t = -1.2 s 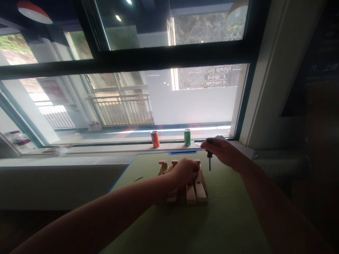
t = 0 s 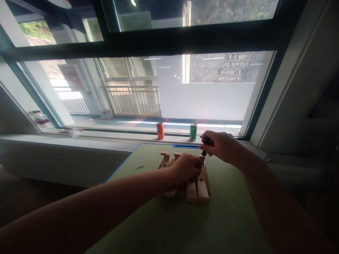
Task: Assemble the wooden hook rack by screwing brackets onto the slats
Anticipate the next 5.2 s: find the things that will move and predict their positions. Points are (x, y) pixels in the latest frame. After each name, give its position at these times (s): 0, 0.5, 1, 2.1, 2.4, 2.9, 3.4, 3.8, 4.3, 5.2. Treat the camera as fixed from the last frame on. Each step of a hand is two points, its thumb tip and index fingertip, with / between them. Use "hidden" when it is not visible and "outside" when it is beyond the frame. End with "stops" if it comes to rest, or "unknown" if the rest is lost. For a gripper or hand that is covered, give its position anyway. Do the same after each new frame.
black-handled screwdriver: (204, 150) (207, 152) (206, 156) (205, 159) (204, 159) (204, 159) (207, 159) (206, 159) (207, 159) (211, 158)
left hand: (200, 169)/(201, 169) (200, 169)/(201, 169) (199, 170)/(202, 172) (200, 169)/(202, 170) (200, 169)/(201, 170) (197, 176)/(199, 172) (203, 172)/(200, 174) (205, 174)/(202, 175) (203, 172)/(202, 174) (203, 172)/(203, 172)
right hand: (202, 148)/(203, 143) (205, 149)/(207, 146) (202, 152)/(207, 152) (202, 152)/(206, 153) (202, 154)/(206, 153) (201, 154)/(204, 154) (203, 153)/(208, 154) (203, 153)/(207, 154) (202, 153)/(207, 154) (213, 152)/(212, 154)

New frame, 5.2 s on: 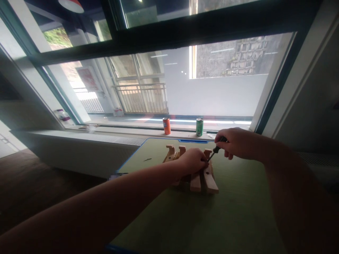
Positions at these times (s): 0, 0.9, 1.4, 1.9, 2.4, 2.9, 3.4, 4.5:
right hand: (218, 144)/(217, 146) (214, 138)/(215, 137) (216, 137)/(224, 141) (210, 137)/(222, 142) (212, 138)/(224, 144) (215, 139)/(218, 142) (216, 141)/(214, 135) (214, 139)/(217, 144)

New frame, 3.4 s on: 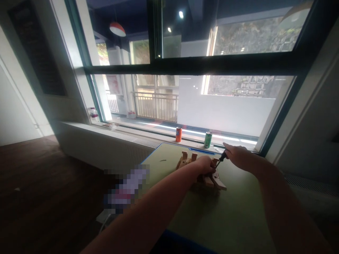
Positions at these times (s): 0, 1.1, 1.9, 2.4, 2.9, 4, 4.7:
left hand: (215, 172)/(214, 171) (215, 172)/(214, 170) (216, 172)/(214, 171) (216, 172)/(215, 171) (216, 172)/(215, 171) (217, 178)/(217, 171) (219, 178)/(215, 173)
right hand: (224, 151)/(222, 146) (223, 149)/(224, 154) (221, 147)/(224, 150) (223, 147)/(226, 148) (222, 147)/(229, 153) (217, 148)/(218, 147) (219, 147)/(215, 143)

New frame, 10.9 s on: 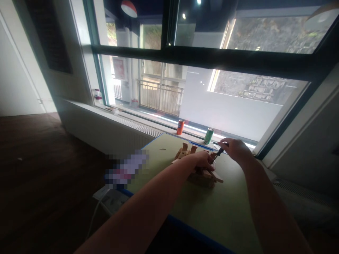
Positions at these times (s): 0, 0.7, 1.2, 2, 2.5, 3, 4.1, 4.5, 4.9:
black-handled screwdriver: (219, 152) (218, 154) (220, 155) (219, 155) (238, 129) (156, 135) (159, 147) (161, 145) (160, 143)
small metal screw: (163, 149) (163, 149) (163, 149) (163, 149) (163, 149) hidden (161, 152) (155, 149) hidden
left hand: (215, 173)/(213, 167) (215, 173)/(213, 168) (215, 173)/(213, 166) (215, 173)/(213, 167) (216, 172)/(215, 168) (151, 145)/(152, 143) (158, 151)/(158, 151) (157, 149)/(160, 147) (162, 149)/(161, 149)
right hand: (220, 144)/(222, 146) (219, 146)/(218, 148) (221, 146)/(221, 149) (219, 147)/(227, 154) (252, 133)/(250, 128) (169, 145)/(172, 138) (161, 149)/(159, 149) (162, 147)/(159, 147) (161, 145)/(158, 146)

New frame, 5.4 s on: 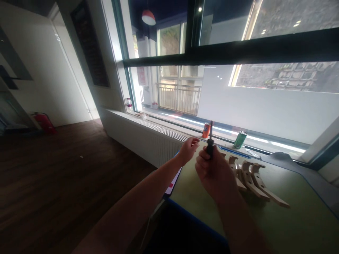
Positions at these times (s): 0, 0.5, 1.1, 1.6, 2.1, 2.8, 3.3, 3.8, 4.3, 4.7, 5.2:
black-handled screwdriver: (210, 143) outside (293, 168) (286, 170) (280, 170) (283, 174) (278, 170) (277, 167) stops
left hand: (201, 142)/(202, 141) (267, 171)/(267, 168) (265, 182)/(265, 180) (269, 185)/(268, 184) (266, 185)/(265, 183) (267, 187)/(266, 184) (269, 188)/(267, 185) (266, 187)/(266, 184) (264, 186)/(266, 185) (265, 186)/(267, 185) (267, 187)/(267, 185)
right hand: (215, 148)/(210, 148) outside (298, 162)/(300, 162) (289, 166)/(290, 167) (282, 165)/(283, 164) (284, 165)/(290, 171) (280, 162)/(278, 162) (280, 160)/(280, 164) (282, 159)/(277, 160) (280, 158)/(278, 159) (277, 159)/(278, 158)

